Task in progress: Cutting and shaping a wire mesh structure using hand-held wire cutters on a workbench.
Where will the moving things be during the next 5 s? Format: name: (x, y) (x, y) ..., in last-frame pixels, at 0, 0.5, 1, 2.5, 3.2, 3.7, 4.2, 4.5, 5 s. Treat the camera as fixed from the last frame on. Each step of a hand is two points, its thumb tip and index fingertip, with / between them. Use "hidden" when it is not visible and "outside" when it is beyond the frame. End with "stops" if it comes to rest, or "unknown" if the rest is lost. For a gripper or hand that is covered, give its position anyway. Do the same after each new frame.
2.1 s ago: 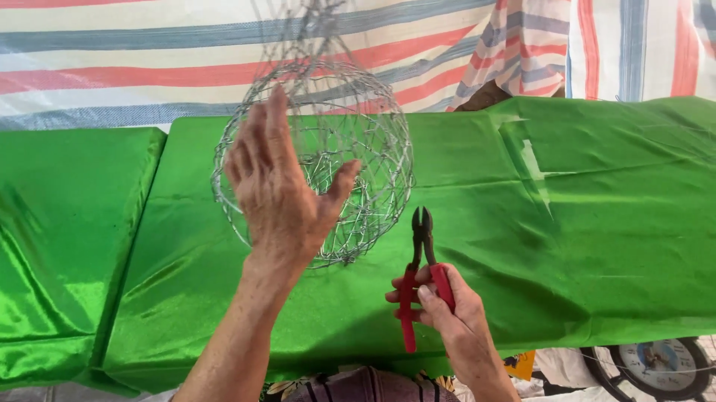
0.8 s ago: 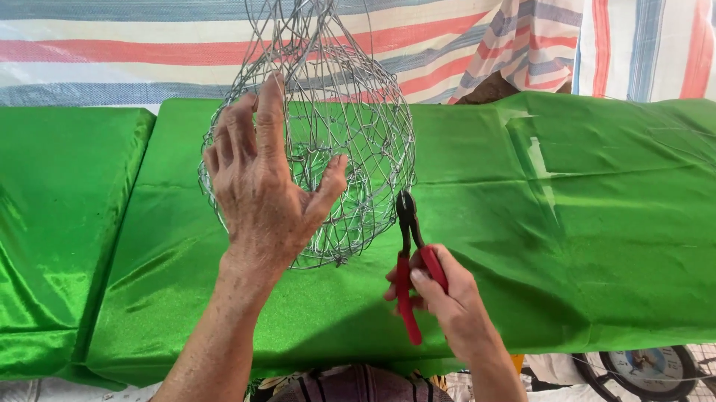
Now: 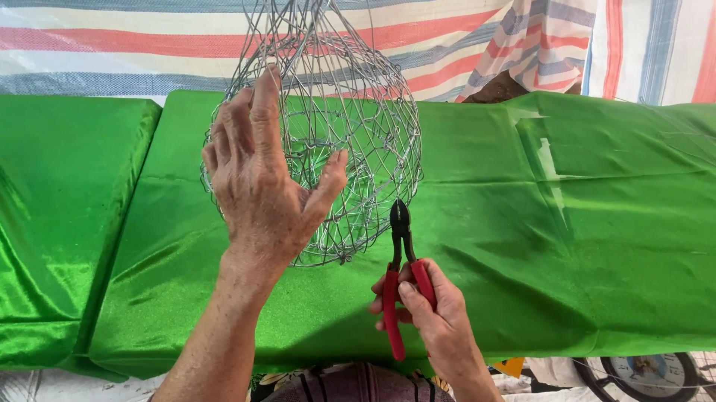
red-handled wire cutters: (405, 268) (429, 283) (433, 278) (408, 275) (420, 290) (439, 284) (443, 275) (402, 302) (387, 272)
left hand: (342, 148)/(264, 77) (342, 152)/(266, 80) (322, 164)/(247, 90) (329, 158)/(259, 80) (351, 162)/(287, 84) (317, 159)/(249, 79) (320, 167)/(245, 90) (333, 158)/(249, 91) (344, 158)/(261, 96)
right hand: (403, 287)/(393, 284) (436, 300)/(418, 292) (443, 291)/(424, 292) (408, 293)/(403, 295) (421, 309)/(411, 308) (452, 298)/(436, 296) (455, 293)/(436, 284) (401, 325)/(382, 318) (382, 289)/(372, 280)

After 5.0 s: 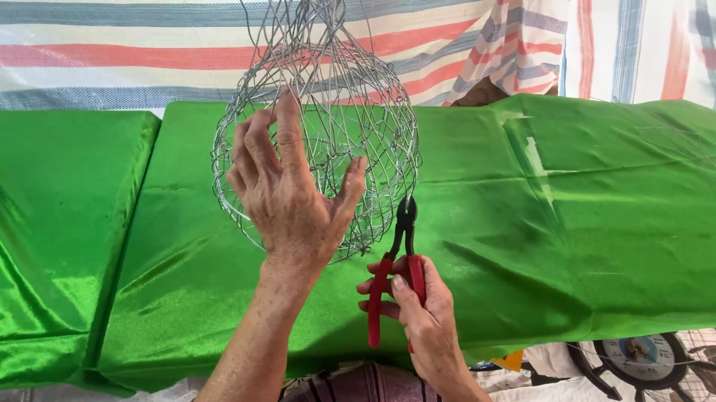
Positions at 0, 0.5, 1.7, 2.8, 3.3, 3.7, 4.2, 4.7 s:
silver wire mesh basket: (317, 143) (320, 142) (320, 140) (328, 136) (328, 136) (328, 136) (325, 137) (319, 118)
red-handled wire cutters: (399, 261) (402, 256) (410, 258) (472, 257) (465, 257) (466, 235) (428, 109) (450, 155)
left hand: (359, 153)/(284, 97) (366, 155)/(293, 99) (365, 155)/(293, 100) outside unknown
right hand: (396, 278)/(386, 271) (400, 270)/(391, 267) (407, 270)/(399, 269) (473, 271)/(457, 259) (464, 270)/(453, 261) (464, 245)/(455, 235) (423, 117)/(421, 107) (443, 171)/(445, 159)

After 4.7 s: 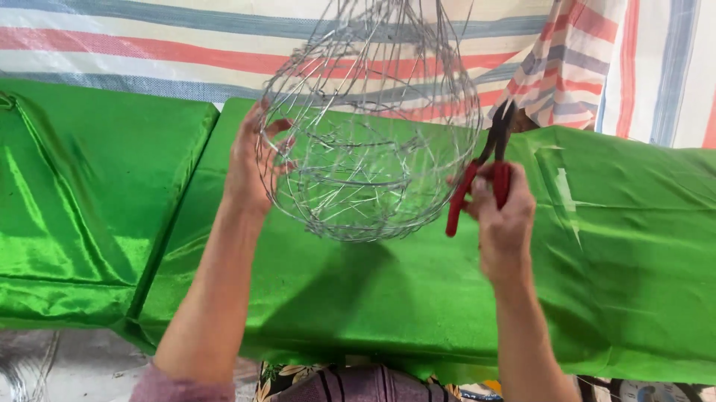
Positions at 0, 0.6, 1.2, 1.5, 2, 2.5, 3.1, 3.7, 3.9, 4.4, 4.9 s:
silver wire mesh basket: (371, 121) (369, 142) (368, 139) stops
red-handled wire cutters: (486, 168) (459, 211) (473, 268) (467, 265) (459, 262) (447, 280) (419, 268) (422, 265) (426, 266) (446, 265) (419, 285)
left hand: (256, 110)/(266, 99) (246, 99)/(253, 100) (368, 221)/(347, 201) (377, 229)/(357, 208) (395, 173)/(351, 113) (397, 168)/(356, 114) (398, 170)/(358, 117) stops
right hand: (478, 182)/(480, 171) (454, 225)/(456, 212) (479, 291)/(465, 278) (476, 287)/(464, 280) (463, 286)/(459, 278) (454, 295)/(440, 291) (423, 280)/(410, 275) (417, 278)/(407, 274) (420, 279)/(413, 278) (444, 277)/(436, 281) (423, 300)/(411, 295)

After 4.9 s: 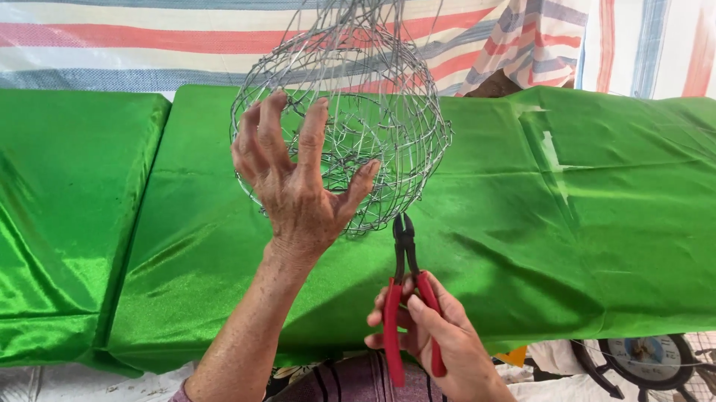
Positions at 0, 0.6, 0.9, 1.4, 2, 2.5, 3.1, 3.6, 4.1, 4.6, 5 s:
silver wire mesh basket: (340, 121) (345, 120) (345, 115) (355, 117) (347, 124) (333, 123) (330, 120) stops
red-handled wire cutters: (408, 285) (411, 270) (414, 272) (462, 243) (446, 250) (479, 175) (442, 159) (435, 158) (439, 153) (446, 151) (436, 147)
left hand: (373, 161)/(321, 104) (375, 165)/(322, 107) (375, 162)/(324, 107) (374, 165)/(318, 105) (368, 164)/(318, 104) (367, 164)/(319, 109) (362, 152)/(321, 110) (357, 131)/(324, 121) stops
right hand: (414, 301)/(401, 296) (414, 286)/(402, 282) (409, 285)/(399, 281) (465, 260)/(446, 242) (449, 272)/(435, 268) (473, 208)/(468, 190) (443, 192)/(447, 178) (439, 186)/(446, 178) (443, 184)/(453, 176) (450, 181)/(461, 170) (442, 176)/(452, 163)

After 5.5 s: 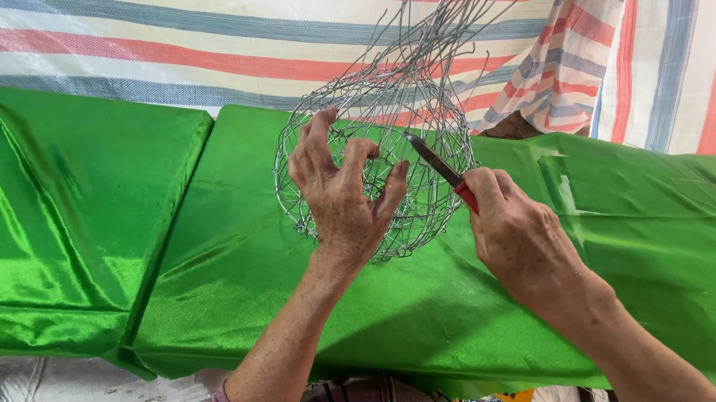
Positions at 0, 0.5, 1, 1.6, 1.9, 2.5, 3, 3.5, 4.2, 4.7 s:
silver wire mesh basket: (374, 154) (376, 150) (381, 153) (384, 147) (369, 165) (384, 170) (393, 170) (388, 169) (387, 168) (383, 172)
red-handled wire cutters: (459, 185) (487, 206) (486, 144) (511, 163) (475, 213) (483, 289) (417, 323) (407, 303) (413, 298) (420, 335)
left hand: (399, 160)/(374, 155) (389, 161)/(358, 135) (277, 160)/(265, 161) (258, 113)/(280, 116) (268, 112)/(297, 117) (345, 220)/(304, 158) (401, 195)/(348, 115) (394, 189)/(358, 126) (396, 187)/(364, 129) (390, 180)/(351, 122)
right hand: (465, 207)/(470, 198) (490, 232)/(494, 224) (482, 144)/(484, 135) (501, 172)/(505, 165) (467, 222)/(473, 211) (485, 308)/(467, 301) (425, 342)/(411, 335) (410, 317)/(397, 315) (409, 305)/(401, 308) (423, 350)/(414, 350)

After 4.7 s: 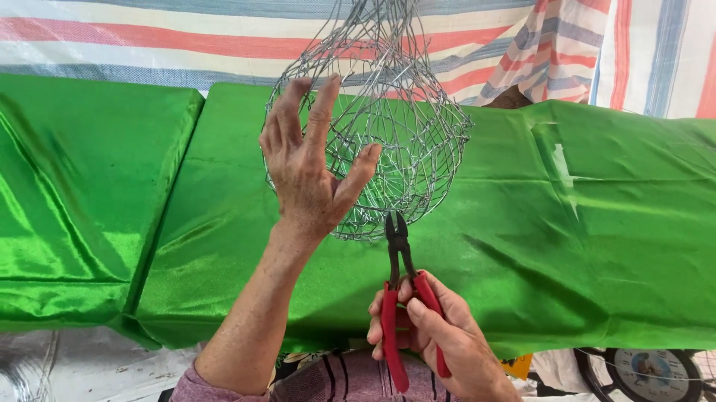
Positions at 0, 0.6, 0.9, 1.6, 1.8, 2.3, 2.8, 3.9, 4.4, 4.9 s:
silver wire mesh basket: (366, 132) (374, 131) (377, 133) (385, 130) (382, 130) (375, 129) (376, 130) (391, 131) (390, 127) (385, 126)
red-handled wire cutters: (406, 288) (396, 267) (401, 260) (453, 266) (442, 263) (427, 256) (457, 263) (484, 231) (487, 225) (487, 218)
left hand: (373, 140)/(331, 81) (377, 144)/(341, 85) (379, 144)/(342, 85) (379, 145)/(341, 85) (379, 144)/(341, 85) (380, 145)/(343, 85) (375, 144)/(336, 83) (379, 147)/(342, 85) stops
right hand: (409, 302)/(401, 302) (399, 281)/(389, 280) (399, 269)/(388, 273) (458, 281)/(445, 280) (448, 278)/(437, 278) (424, 269)/(413, 274) (461, 282)/(441, 278) (488, 241)/(465, 240) (494, 235)/(470, 232) (490, 227)/(472, 227)

